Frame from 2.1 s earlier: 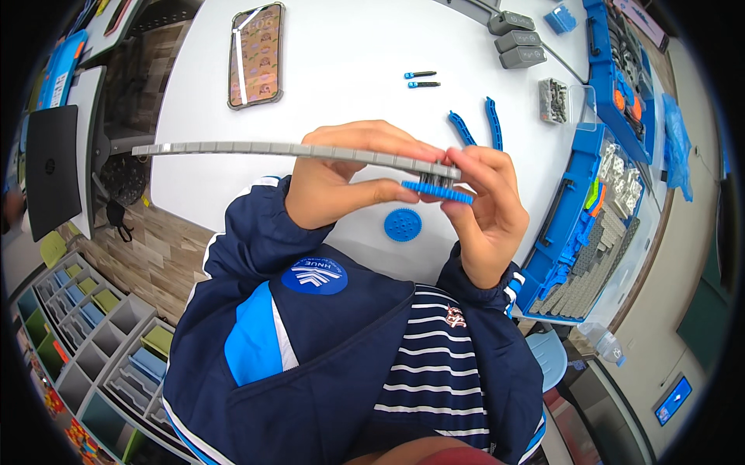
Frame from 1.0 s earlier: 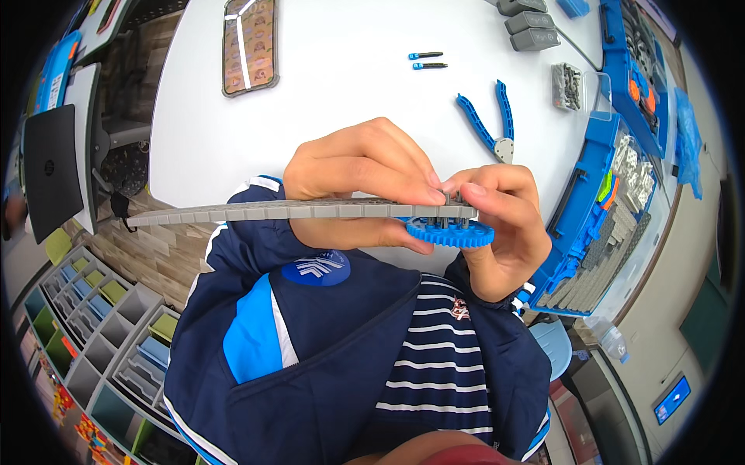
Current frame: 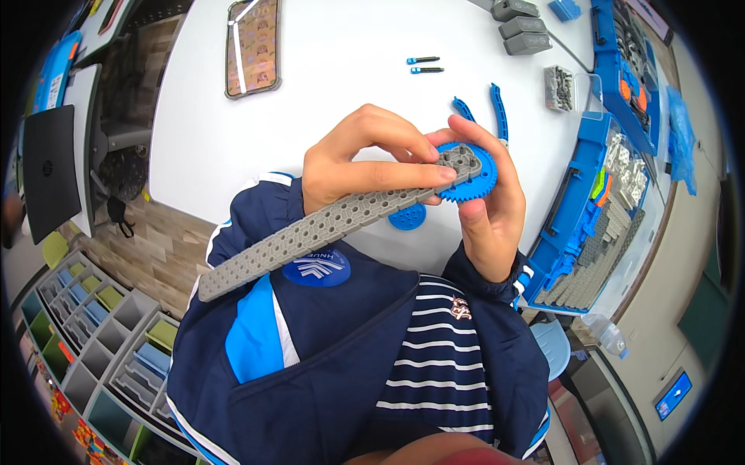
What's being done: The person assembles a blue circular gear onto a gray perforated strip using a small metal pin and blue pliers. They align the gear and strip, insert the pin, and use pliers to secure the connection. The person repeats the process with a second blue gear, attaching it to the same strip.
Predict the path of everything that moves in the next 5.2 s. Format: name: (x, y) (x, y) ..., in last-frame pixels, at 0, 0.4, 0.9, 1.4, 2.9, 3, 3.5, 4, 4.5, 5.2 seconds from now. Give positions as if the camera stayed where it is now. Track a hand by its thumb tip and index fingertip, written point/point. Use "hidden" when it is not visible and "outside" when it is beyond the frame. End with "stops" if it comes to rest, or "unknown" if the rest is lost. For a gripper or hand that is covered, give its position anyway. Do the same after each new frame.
gray perforated strip: (338, 219) (394, 223) (434, 234) (395, 197) (401, 188) (414, 182) (297, 162) (382, 143) (379, 149) (374, 153)
large blue gear: (468, 173) (496, 181) (469, 238) (446, 187) (436, 177) (443, 173) (419, 144) (429, 130) (437, 119) (427, 143)
blue-handled pliers: (489, 116) (489, 116) (489, 116) (489, 116) (489, 116) (489, 116) (489, 116) (518, 133) (519, 216) (491, 240)
left hand: (422, 199)/(445, 174) (419, 195)/(431, 193) (443, 246)/(419, 256) (422, 212)/(403, 198) (419, 198)/(403, 187) (420, 192)/(405, 179) (413, 162)/(391, 154) (406, 147)/(399, 156) (415, 156)/(404, 155) (394, 172)/(378, 154)
right hand: (461, 207)/(469, 113) (485, 217)/(499, 115) (433, 266)/(450, 200) (445, 209)/(446, 171) (449, 200)/(465, 173) (451, 194)/(471, 176) (429, 176)/(441, 156) (510, 152)/(527, 125) (510, 231)/(533, 199) (476, 263)/(493, 227)

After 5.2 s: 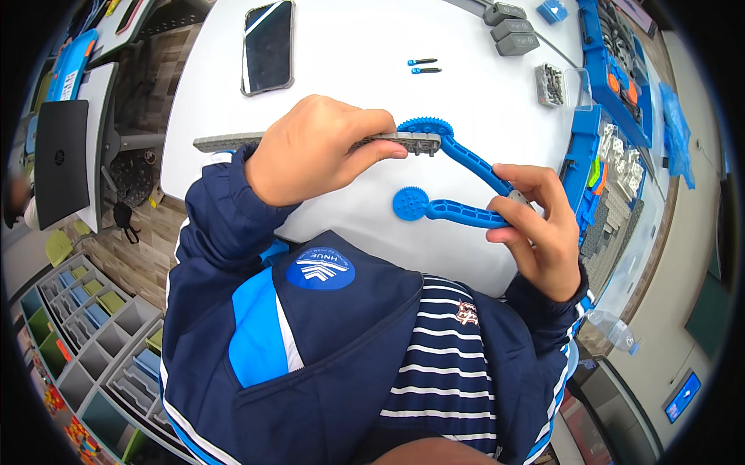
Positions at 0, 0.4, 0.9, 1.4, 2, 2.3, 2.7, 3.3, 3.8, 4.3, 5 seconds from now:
gray perforated strip: (378, 138) (348, 137) (364, 140) (376, 163) (373, 167) (385, 132) (353, 117) (403, 136) (419, 151) (429, 155) (293, 126)
large blue gear: (426, 128) (412, 133) (417, 134) (415, 163) (406, 171) (422, 127) (427, 107) (456, 114) (464, 136) (465, 145) (451, 149)
blue-handled pliers: (489, 198) (485, 194) (483, 203) (478, 230) (467, 230) (466, 199) (509, 191) (471, 117) stops
left hand: (397, 155)/(382, 139) (387, 156)/(369, 148) (395, 164)/(367, 141) (384, 189)/(363, 158) (366, 188)/(364, 156) (387, 157)/(381, 125) (394, 139)/(384, 128) (431, 148)/(414, 146) (442, 171)/(418, 154) (442, 171)/(419, 156) (422, 170)/(408, 155)
right hand: (479, 240)/(492, 204) (479, 238)/(481, 202) (471, 250)/(479, 215) (478, 279)/(481, 246) (476, 260)/(474, 242) (460, 234)/(468, 208) (492, 231)/(506, 198) (471, 156)/(493, 131) (453, 171)/(459, 168) (456, 181)/(482, 166) (451, 173)/(461, 167)

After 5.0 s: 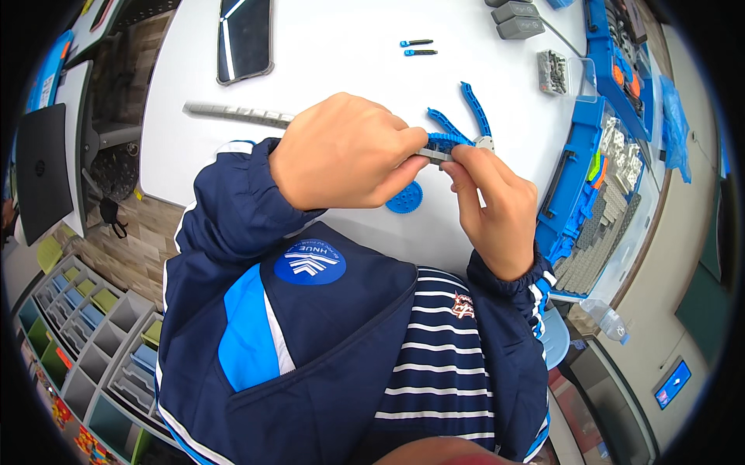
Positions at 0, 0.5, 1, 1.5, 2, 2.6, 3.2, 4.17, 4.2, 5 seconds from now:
gray perforated strip: (274, 119) (403, 138) (420, 137) (417, 134) (413, 77) (412, 83) (415, 84) (449, 121) (449, 122) (420, 117)
large blue gear: (448, 142) (442, 120) (462, 117) (462, 105) (425, 55) (441, 46) (452, 39) (481, 95) (481, 96) (479, 85)
blue-handled pliers: (471, 126) (471, 126) (471, 126) (464, 131) (459, 135) (452, 187) (487, 172) (486, 198) (486, 198) (496, 192)
left hand: (417, 164)/(401, 148) (420, 144)/(407, 139) (440, 141)/(428, 138) (442, 137)/(427, 139) (415, 87)/(430, 95) (428, 86)/(438, 93) (433, 95)/(445, 97) (446, 136)/(441, 118) (444, 137)/(440, 120) (449, 124)/(449, 118)
right hand: (448, 167)/(460, 161) (450, 149)/(456, 136) (467, 143)/(472, 133) (469, 135)/(479, 112) (459, 125)/(475, 123) (473, 135)/(436, 115) (448, 153)/(492, 129) (473, 176)/(459, 122) (474, 174)/(458, 123) (499, 162)/(478, 115)

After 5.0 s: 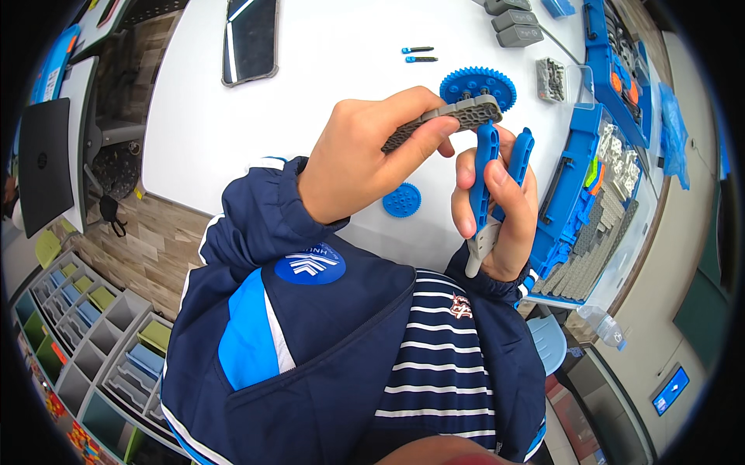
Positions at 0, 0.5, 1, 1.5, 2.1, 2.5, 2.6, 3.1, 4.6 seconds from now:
gray perforated strip: (419, 122) (448, 124) (440, 127) (446, 138) (435, 131) (439, 130) (444, 132) (426, 124) (446, 115)
large blue gear: (477, 91) (476, 100) (474, 103) (470, 111) (471, 108) (470, 110) (469, 110) (461, 101) (502, 101)
blue-handled pliers: (492, 195) (490, 205) (492, 209) (490, 210) (487, 202) (487, 203) (486, 205) (471, 193) (504, 99)
left hand: (448, 129)/(447, 123) (437, 139)/(439, 127) (442, 144)/(444, 136) (437, 148)/(437, 136) (444, 144)/(439, 143) (441, 146)/(433, 141) (437, 148)/(431, 142) (434, 135)/(433, 131) (458, 131)/(451, 141)
right hand: (495, 166)/(476, 120) (501, 171)/(469, 123) (499, 179)/(476, 133) (500, 178)/(469, 133) (482, 168)/(481, 131) (484, 171)/(481, 131) (489, 174)/(484, 133) (453, 162)/(468, 122) (518, 116)/(512, 94)

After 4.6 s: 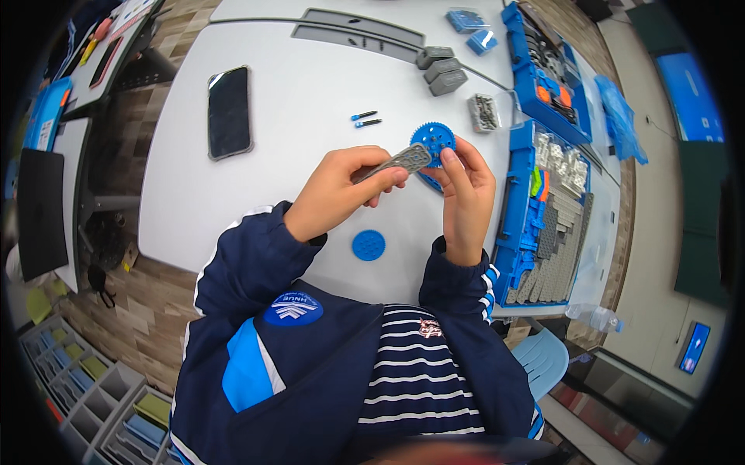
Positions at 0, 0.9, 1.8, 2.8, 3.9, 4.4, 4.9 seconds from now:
gray perforated strip: (390, 165) (394, 168) (385, 192) (364, 211) (405, 97) (374, 97) (377, 94)
large blue gear: (433, 143) (416, 150) (417, 153) (407, 153) (435, 181) (395, 174) (399, 173)
left hand: (400, 175)/(398, 186) (409, 172)/(403, 164) (404, 165)/(405, 143) (394, 161)/(396, 145) (370, 164)/(377, 136) (384, 165)/(390, 147) (400, 194)/(394, 154)
right hand: (449, 151)/(443, 135) (426, 159)/(426, 143) (427, 159)/(426, 142) (410, 170)/(415, 141) (428, 194)/(440, 186) (410, 197)/(395, 184) (404, 186)/(413, 149)

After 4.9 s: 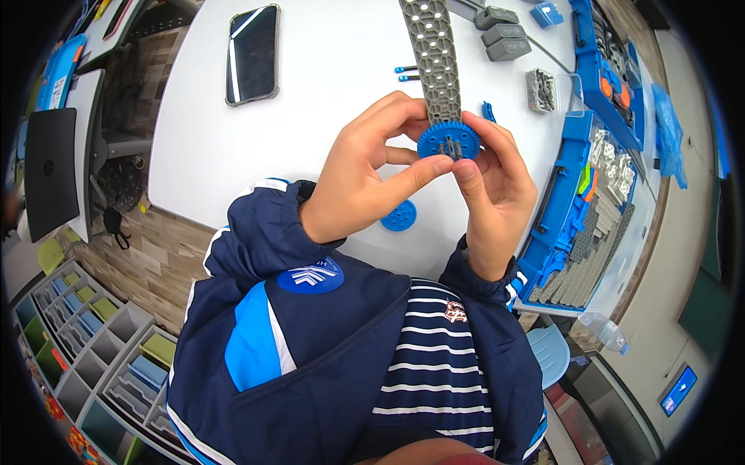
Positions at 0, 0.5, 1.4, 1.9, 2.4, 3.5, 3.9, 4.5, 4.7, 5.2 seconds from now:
gray perforated strip: (433, 46) (470, 52) (546, 84) (538, 81) (519, 73) (313, 65) (313, 68) (306, 93) (316, 91) (308, 100)
large blue gear: (448, 144) (450, 156) (451, 172) (460, 172) (445, 174) (405, 90) (420, 102) (430, 119) (434, 124) (436, 133)
small blue gear: (399, 216) (399, 216) (399, 216) (399, 216) (399, 216) (399, 216) (459, 149) (477, 146) hidden hidden
left hand: (445, 169)/(445, 121) (448, 183)/(457, 125) (459, 203)/(466, 143) (438, 188)/(462, 141) (420, 184)/(451, 141) (404, 100)/(400, 85) (417, 114)/(409, 78) (423, 134)/(420, 99) (426, 139)/(425, 104) (424, 148)/(428, 115)
right hand: (452, 161)/(467, 119) (458, 171)/(477, 136) (456, 186)/(478, 143) (449, 199)/(482, 137) (434, 199)/(468, 148) (407, 201)/(415, 166) (435, 156)/(468, 111) (463, 133)/(476, 110) (452, 129)/(447, 106) (443, 136)/(438, 114)

